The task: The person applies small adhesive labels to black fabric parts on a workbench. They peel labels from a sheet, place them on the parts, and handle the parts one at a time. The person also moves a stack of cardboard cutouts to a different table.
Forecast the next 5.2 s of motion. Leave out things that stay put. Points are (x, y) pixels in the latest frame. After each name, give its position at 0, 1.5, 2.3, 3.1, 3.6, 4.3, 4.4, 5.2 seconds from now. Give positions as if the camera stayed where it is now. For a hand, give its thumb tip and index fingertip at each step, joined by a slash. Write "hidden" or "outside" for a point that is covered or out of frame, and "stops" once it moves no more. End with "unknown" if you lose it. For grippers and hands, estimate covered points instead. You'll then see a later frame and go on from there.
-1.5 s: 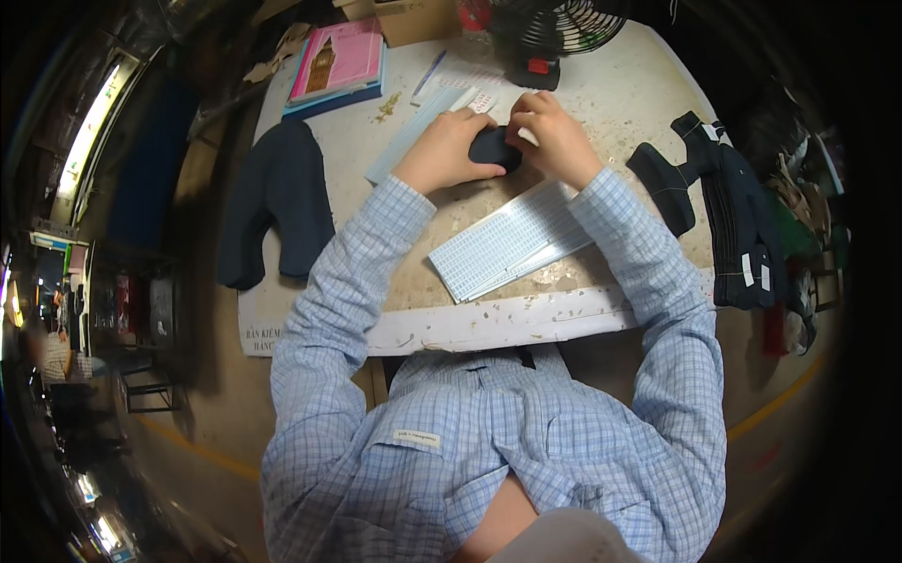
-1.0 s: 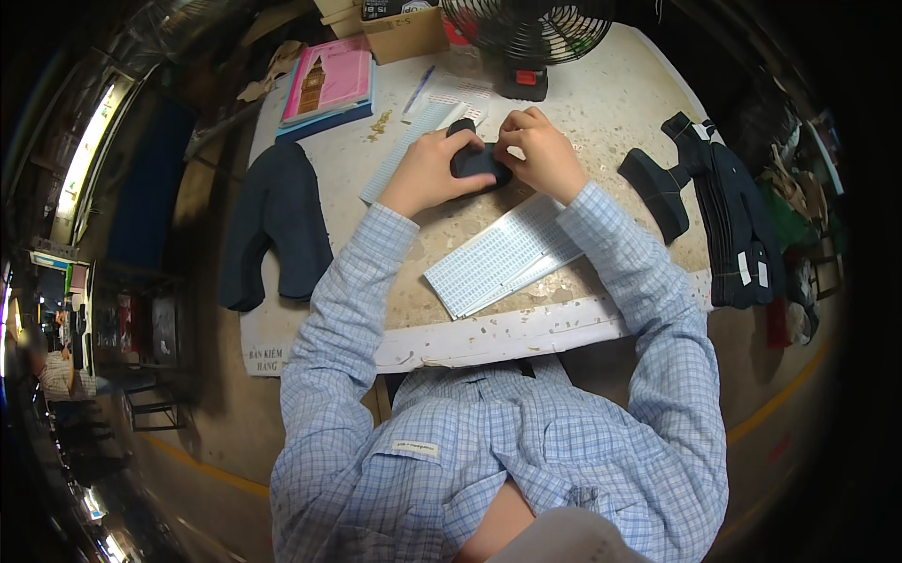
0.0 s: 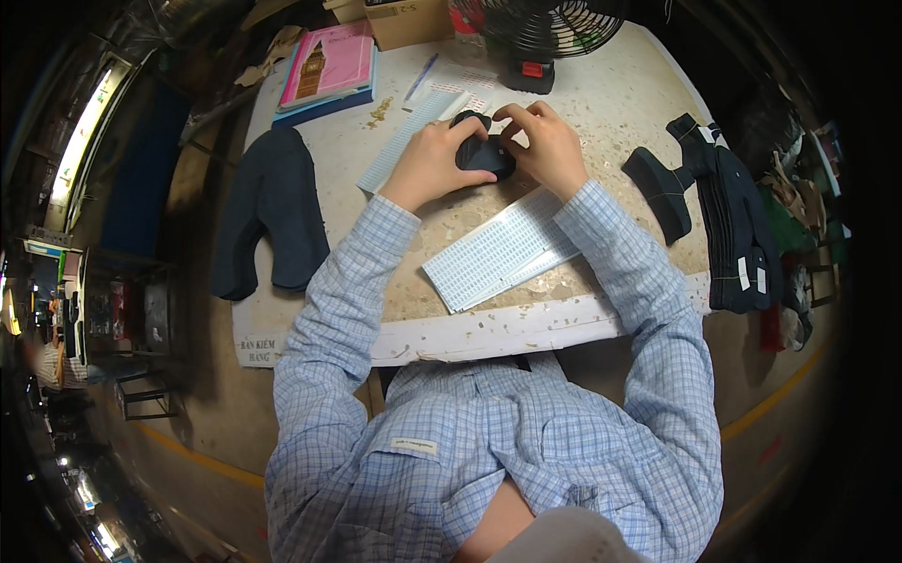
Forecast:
stack of small black fabric pieces: (483, 151) (483, 152) (481, 151) (489, 144) (544, 130) (556, 131) stops
wide pale blue label sheets: (502, 251) (502, 251) (502, 251) (502, 251) (509, 249) (490, 276) (490, 277) (498, 274)
left hand: (485, 166)/(480, 139) (487, 168)/(484, 141) (488, 166)/(485, 139) (474, 157)/(472, 132) (443, 253)/(433, 245) (442, 252)/(445, 250) (441, 251)/(445, 250) (449, 251)/(452, 249)
right hand: (510, 139)/(499, 115) (510, 135)/(492, 93) (507, 141)/(486, 79) (513, 126)/(504, 109) (551, 136)/(545, 117) (474, 247)/(475, 230) (474, 247)/(475, 231) (475, 253)/(455, 214)

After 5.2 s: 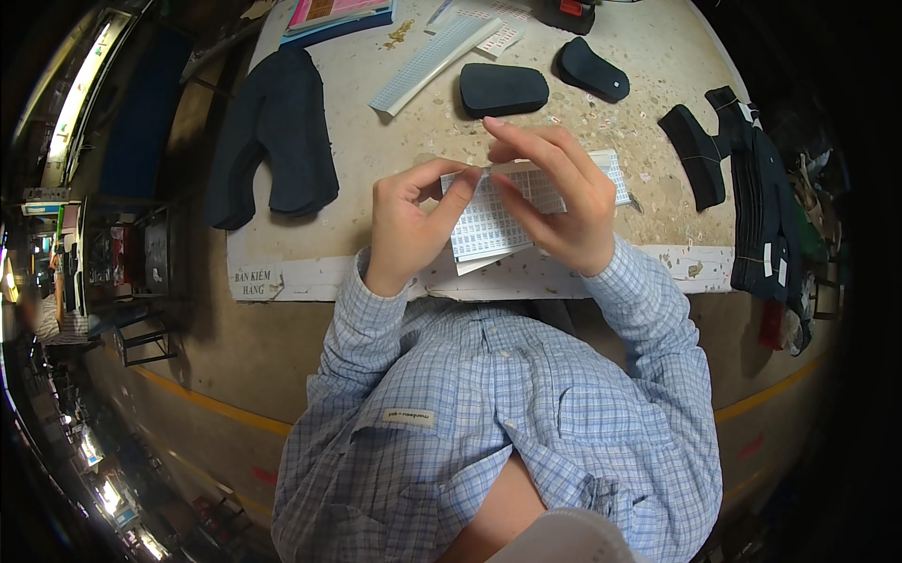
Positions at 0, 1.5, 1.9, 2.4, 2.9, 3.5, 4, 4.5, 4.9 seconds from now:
left hand: (473, 176)/(474, 175) (519, 107)/(513, 76) (506, 86)/(522, 53) (512, 89)/(511, 71) (512, 92)/(515, 69) (518, 102)/(519, 71) (516, 101)/(519, 75) (519, 109)/(516, 81) (517, 110)/(521, 76)
right hand: (503, 180)/(487, 130) (534, 88)/(537, 82) (546, 76)/(549, 71) (559, 71)/(557, 56) (549, 75)/(543, 53) (541, 90)/(524, 41) (542, 86)/(527, 45) (539, 85)/(510, 21) (539, 86)/(516, 29)

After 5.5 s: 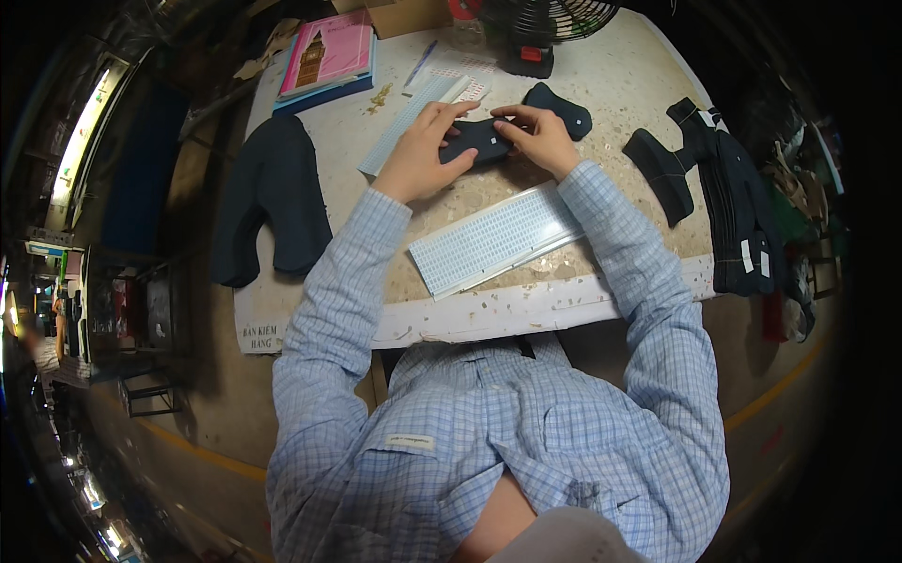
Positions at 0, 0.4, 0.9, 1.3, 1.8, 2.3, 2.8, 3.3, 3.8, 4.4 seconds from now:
stack of small black fabric pieces: (561, 110) (561, 110) (561, 110) (561, 110) (561, 110) (561, 110) (561, 110) (561, 110) (561, 110) (547, 128)
stack of small black fabric pieces: (476, 141) (556, 104) (564, 106) (564, 106) (564, 106) (564, 106) (564, 106) (564, 106) (564, 106) hidden
stack of small black fabric pieces: hidden (472, 149) (472, 149) (472, 149) (472, 149) (484, 146) (483, 144) (486, 144) (490, 145) (475, 82)
wide pale blue label sheets: (496, 239) (503, 238) (498, 239) (509, 234) stops
left hand: (473, 156)/(474, 107) (417, 248)/(408, 237) (433, 222)/(437, 223) (441, 225)/(449, 221) (439, 227)/(445, 224) (488, 165)/(483, 138) (489, 166)/(480, 136) (487, 165)/(483, 141) (483, 162)/(493, 138) (470, 89)/(469, 61)
right hand: (498, 117)/(493, 109) (584, 96)/(582, 85) (462, 214)/(457, 200) (458, 222)/(457, 208) (464, 209)/(447, 161) (507, 139)/(508, 134) (506, 137)/(502, 132) (509, 131)/(495, 106) (512, 125)/(502, 102) (552, 140)/(550, 107)

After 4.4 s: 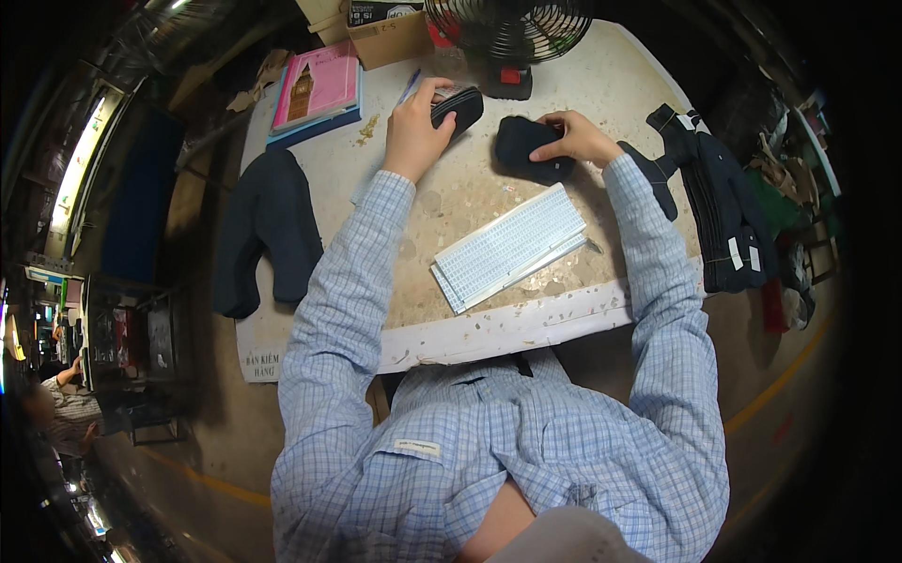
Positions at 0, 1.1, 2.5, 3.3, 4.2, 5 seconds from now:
stack of small black fabric pieces: (530, 149) (495, 149) (416, 130) (362, 177) (426, 200) (408, 195)
yellow rubber band: hidden hidden (460, 23) (409, 152) (416, 193) (411, 192)
left hand: (453, 116)/(451, 89) (500, 171)/(466, 126) (431, 139)/(426, 121) (347, 190)/(371, 169) (424, 199)/(428, 181) (405, 200)/(384, 181)
right hand: (535, 161)/(532, 127) (536, 111)/(510, 118) (470, 26)/(472, 22) (435, 118)/(420, 131) (425, 235)/(378, 155) (429, 190)/(415, 144)

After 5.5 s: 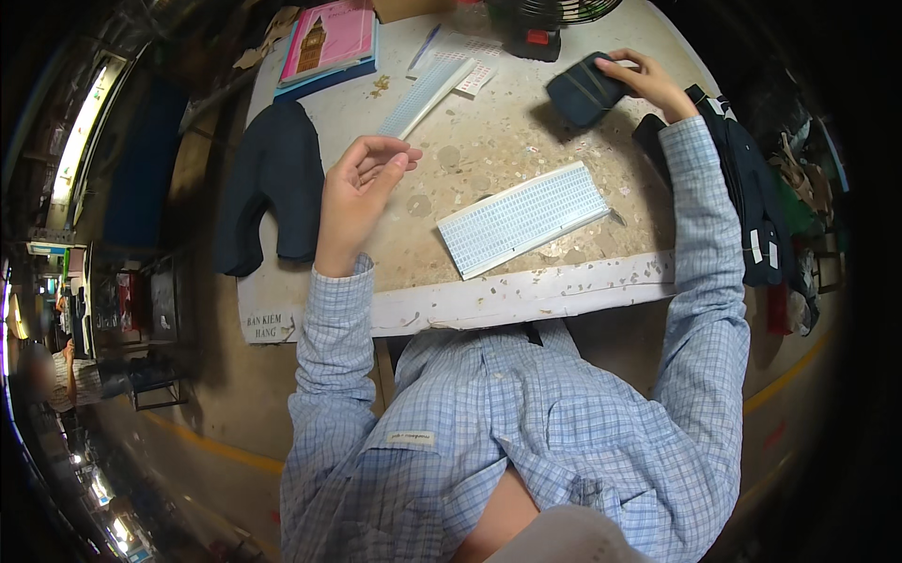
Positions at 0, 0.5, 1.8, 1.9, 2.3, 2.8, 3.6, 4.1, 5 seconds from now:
stack of small black fabric pieces: (588, 89) (607, 96) stops
wide pale blue label sheets: (523, 220) (522, 227) (452, 139) (489, 134) (513, 143) (538, 158) (475, 176) (460, 206) (478, 209)
narrow pale blue label sheet: (426, 97) (423, 100) (351, 41) stops
stack of U-shaped black fabric pieces: (271, 176) (271, 176) (291, 170) (296, 168) (316, 165) (346, 151) stops
yellow rubber band: (592, 86) (611, 90) stops
left hand: (404, 157)/(405, 144) (399, 149)/(396, 128) (255, 113)/(241, 119) (257, 114)/(246, 130) (305, 92)/(291, 108) (390, 221)/(384, 162) (416, 205)/(412, 167) (441, 187)/(442, 172) (440, 201)/(441, 200)
right hand: (594, 68)/(599, 64) (582, 188)/(575, 167) (486, 107)/(475, 102) (526, 108)/(514, 100) (556, 118)/(545, 109) (573, 127)/(561, 118) (516, 161)/(519, 130) (476, 168)/(469, 159) (479, 181)/(479, 171)

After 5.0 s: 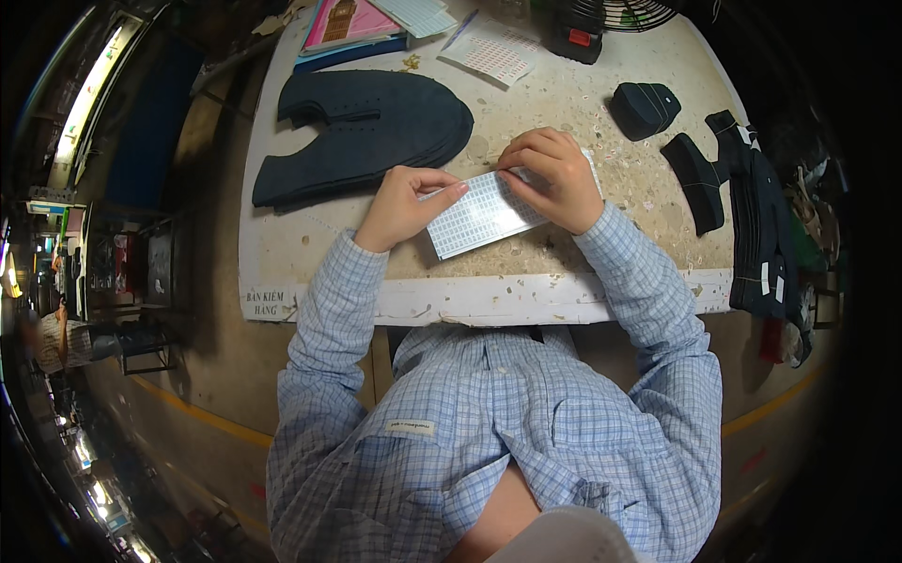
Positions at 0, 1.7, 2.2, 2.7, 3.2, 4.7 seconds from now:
wide pale blue label sheets: (505, 205) (514, 216) (513, 217) (484, 206) stops
left hand: (464, 192)/(464, 191) (474, 202)/(475, 196) (471, 201)/(472, 197) (413, 165)/(404, 119) (377, 132)/(394, 109) (392, 144)/(390, 122)
right hand: (507, 176)/(508, 167) (496, 189)/(475, 127) (490, 180)/(492, 107) (426, 116)/(432, 107) (453, 83)/(455, 79) (465, 81)/(461, 64)

